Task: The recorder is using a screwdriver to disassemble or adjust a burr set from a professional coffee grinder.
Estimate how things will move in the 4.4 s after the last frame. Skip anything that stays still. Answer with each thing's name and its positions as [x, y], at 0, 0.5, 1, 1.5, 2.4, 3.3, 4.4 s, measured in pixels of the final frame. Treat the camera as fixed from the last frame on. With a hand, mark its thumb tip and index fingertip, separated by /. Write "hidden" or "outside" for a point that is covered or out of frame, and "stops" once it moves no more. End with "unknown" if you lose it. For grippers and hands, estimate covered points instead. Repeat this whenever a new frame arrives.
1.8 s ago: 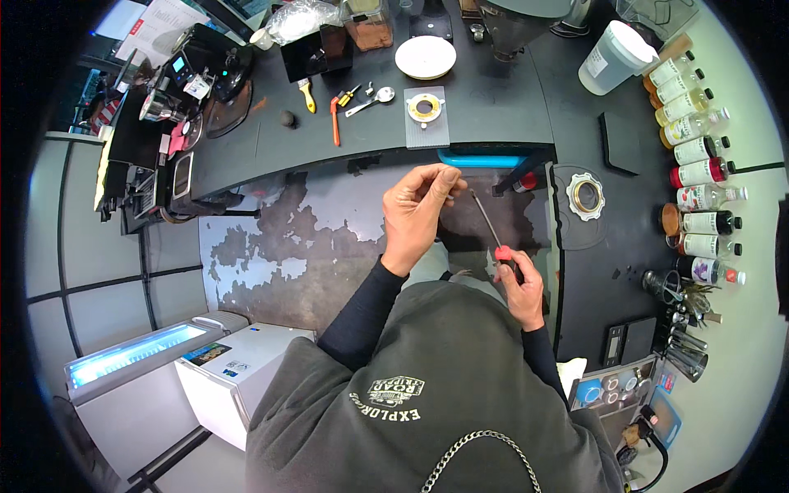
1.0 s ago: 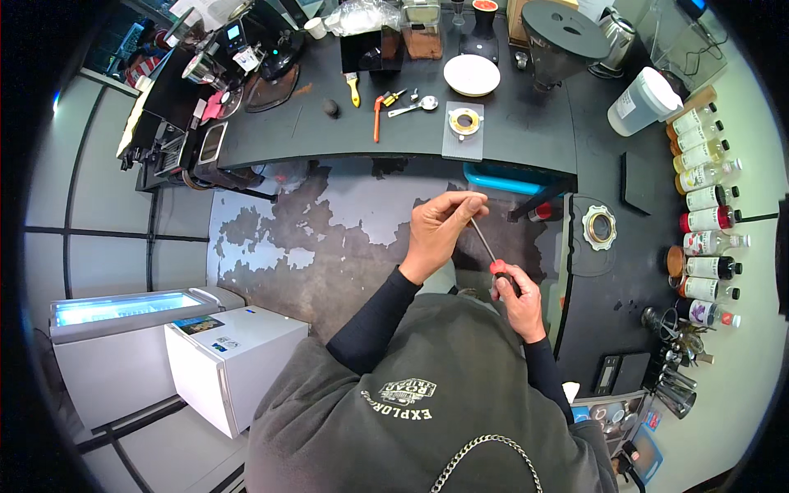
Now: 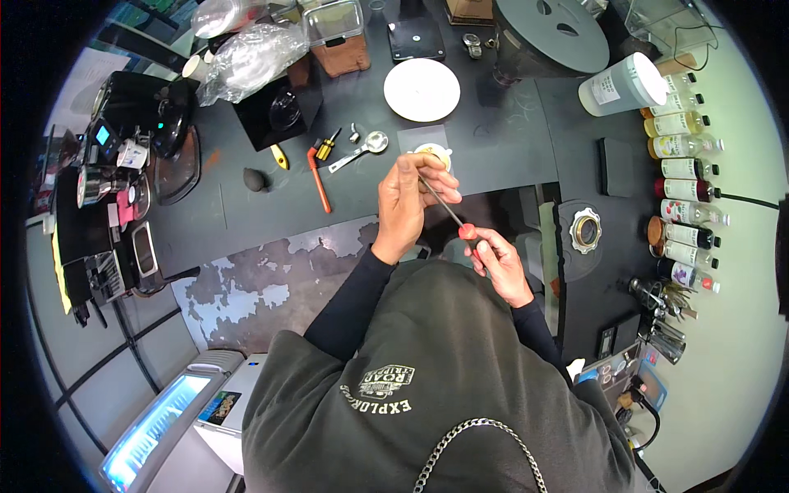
red and black handled screwdriver: [464, 227] [436, 222] [487, 222] [483, 210] [467, 209] [484, 231] [504, 229]
left hand: [403, 159]/[439, 166] [370, 166]/[402, 168] [426, 157]/[434, 171] [488, 188]/[491, 193] [429, 162]/[446, 161] [456, 176]/[472, 187] [398, 140]/[406, 175]
right hand: [477, 243]/[464, 232] [450, 241]/[443, 226] [504, 237]/[487, 229] [510, 231]/[501, 236] [475, 238]/[477, 223] [482, 255]/[480, 245] [510, 247]/[507, 254]

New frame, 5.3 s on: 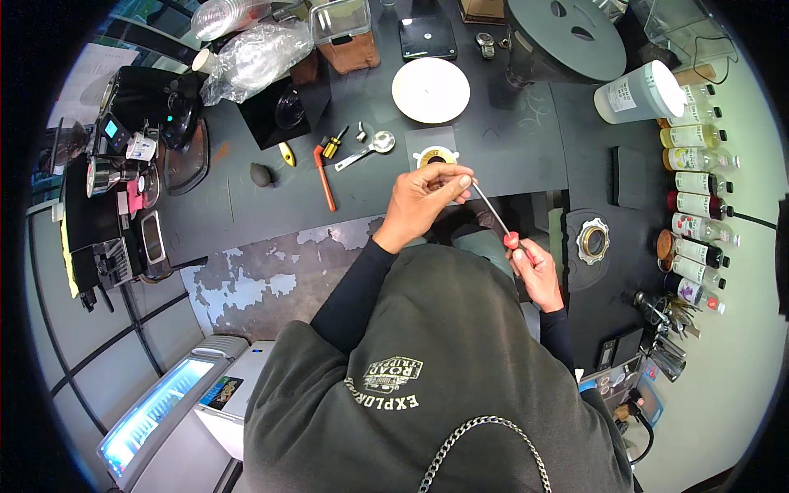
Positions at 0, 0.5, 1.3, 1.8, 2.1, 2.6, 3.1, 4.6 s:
red and black handled screwdriver: [508, 234] [502, 246] [507, 274] [512, 270] [514, 268] [530, 257] [535, 250] [538, 204]
gold grinder burr in metal carrier: [436, 159] [436, 159] [436, 159] [436, 159] [436, 159] [439, 166] [443, 163] [498, 237]
left hand: [463, 180]/[468, 171] [447, 193]/[451, 188] [455, 207]/[466, 210] [441, 192]/[432, 182] [456, 194]/[417, 144] [449, 187]/[428, 138] [454, 190]/[433, 129] [484, 268]/[506, 197]
right hand: [512, 252]/[507, 255] [504, 267]/[510, 255] [524, 273]/[503, 305] [528, 276]/[506, 304] [529, 273]/[509, 299] [542, 265]/[521, 288] [548, 257]/[526, 281] [535, 247]/[511, 225]

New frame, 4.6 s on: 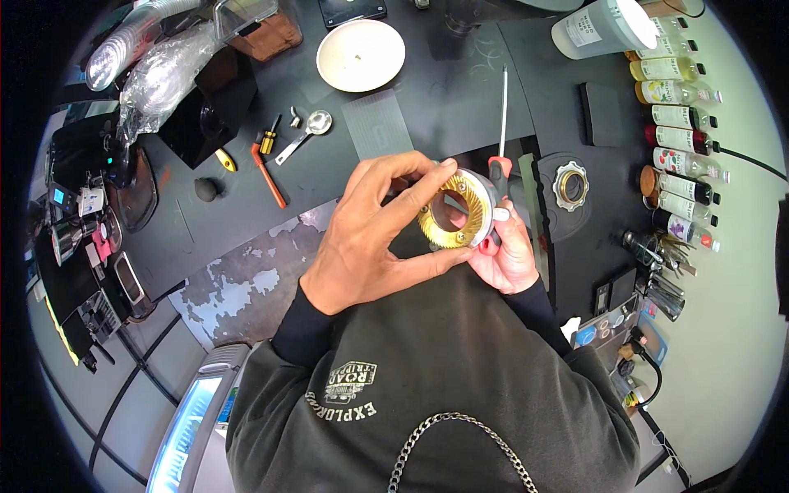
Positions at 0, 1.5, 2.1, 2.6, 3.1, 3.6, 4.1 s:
red and black handled screwdriver: [501, 160] [509, 164] [481, 163] [477, 162] [463, 151] [474, 163] [454, 144]
gold grinder burr in metal carrier: [456, 211] [459, 202] [464, 214] [464, 210] [437, 199] [394, 135] [398, 133]
left hand: [446, 247]/[455, 165] [456, 237]/[442, 164] [459, 247]/[464, 171] [459, 237]/[461, 169] [452, 228]/[438, 153] [416, 152]/[384, 115] [419, 147]/[379, 115]
right hand: [504, 211]/[474, 188] [497, 197]/[475, 175] [505, 194]/[453, 181] [515, 192]/[463, 174] [478, 178]/[437, 169] [480, 181]/[480, 184] [471, 157]/[481, 154]

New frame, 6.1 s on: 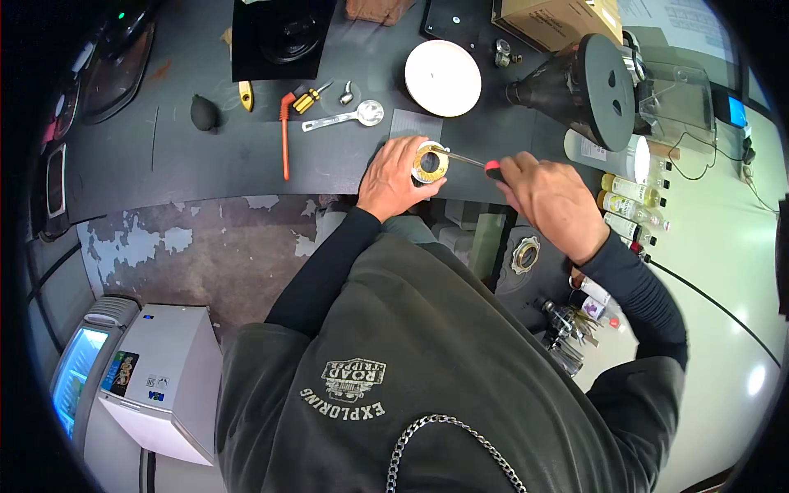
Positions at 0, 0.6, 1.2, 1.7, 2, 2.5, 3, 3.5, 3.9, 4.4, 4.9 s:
red and black handled screwdriver: [488, 166] [490, 147] [491, 149] [498, 152] [496, 151] [492, 157] [489, 151] [491, 157] stops
right hand: [505, 185]/[518, 175] [501, 158]/[520, 152] [497, 154]/[523, 152] [499, 154]/[531, 177] [502, 146]/[522, 166] [500, 171]/[527, 168] [504, 167]/[522, 152] [496, 149]/[510, 179] [496, 162]/[528, 183] [494, 158]/[527, 175] [496, 166]/[532, 172]

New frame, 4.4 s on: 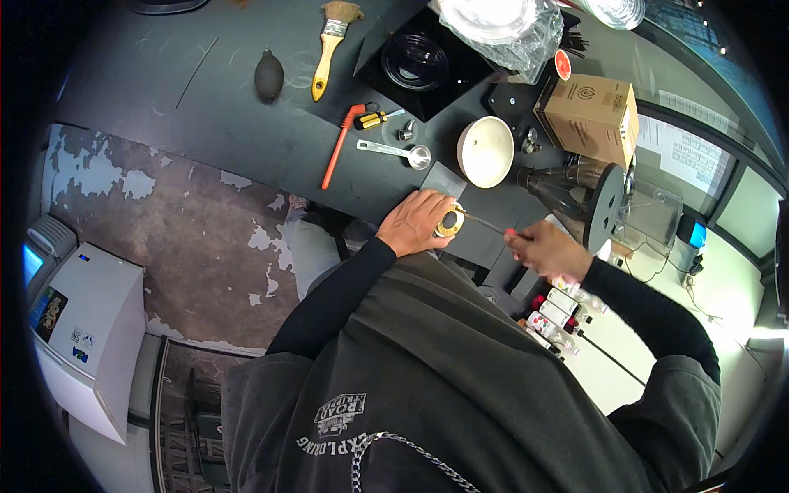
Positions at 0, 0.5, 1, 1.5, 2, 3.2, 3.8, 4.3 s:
right hand: [505, 235]/[524, 255] [505, 242]/[527, 254] [514, 248]/[530, 247] [512, 227]/[515, 246] [508, 226]/[522, 257] [509, 242]/[526, 239] [507, 222]/[523, 251] [506, 236]/[528, 256]

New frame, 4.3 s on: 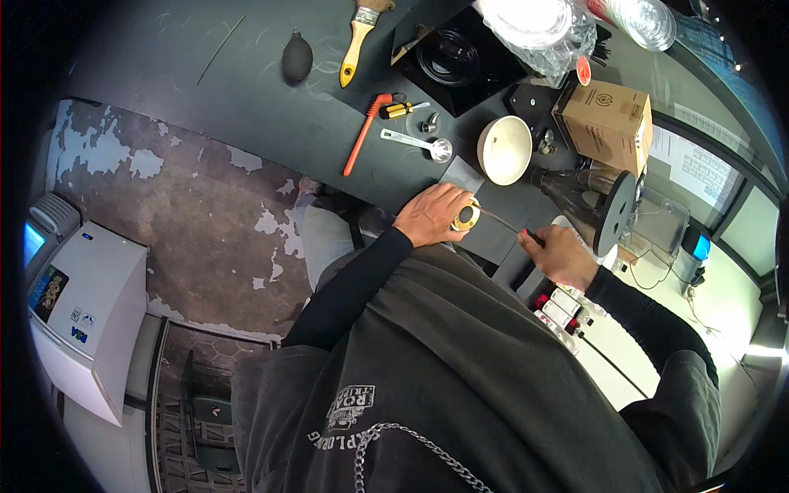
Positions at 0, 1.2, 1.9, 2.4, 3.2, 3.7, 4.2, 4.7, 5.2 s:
red and black handled screwdriver: [521, 234] [517, 229] [517, 238] [522, 230] [519, 230] [523, 227] [517, 239] [469, 284] [493, 277]
gold grinder burr in metal carrier: [466, 214] [464, 211] [464, 216] [466, 215] [466, 215] [467, 210] [455, 210] [450, 200] hidden
left hand: [463, 229]/[470, 193] [462, 226]/[469, 194] [463, 229]/[469, 194] [463, 230]/[471, 195] [463, 230]/[471, 195] [465, 226]/[472, 192] [453, 230]/[462, 189] [447, 216]/[453, 177] [511, 241]/[510, 227]
right hand: [520, 232]/[539, 253] [521, 230]/[521, 252] [516, 236]/[531, 259] [521, 228]/[536, 259] [517, 229]/[540, 252] [522, 239]/[541, 247] [518, 252]/[526, 256] [468, 296]/[455, 292] [487, 294]/[484, 281]

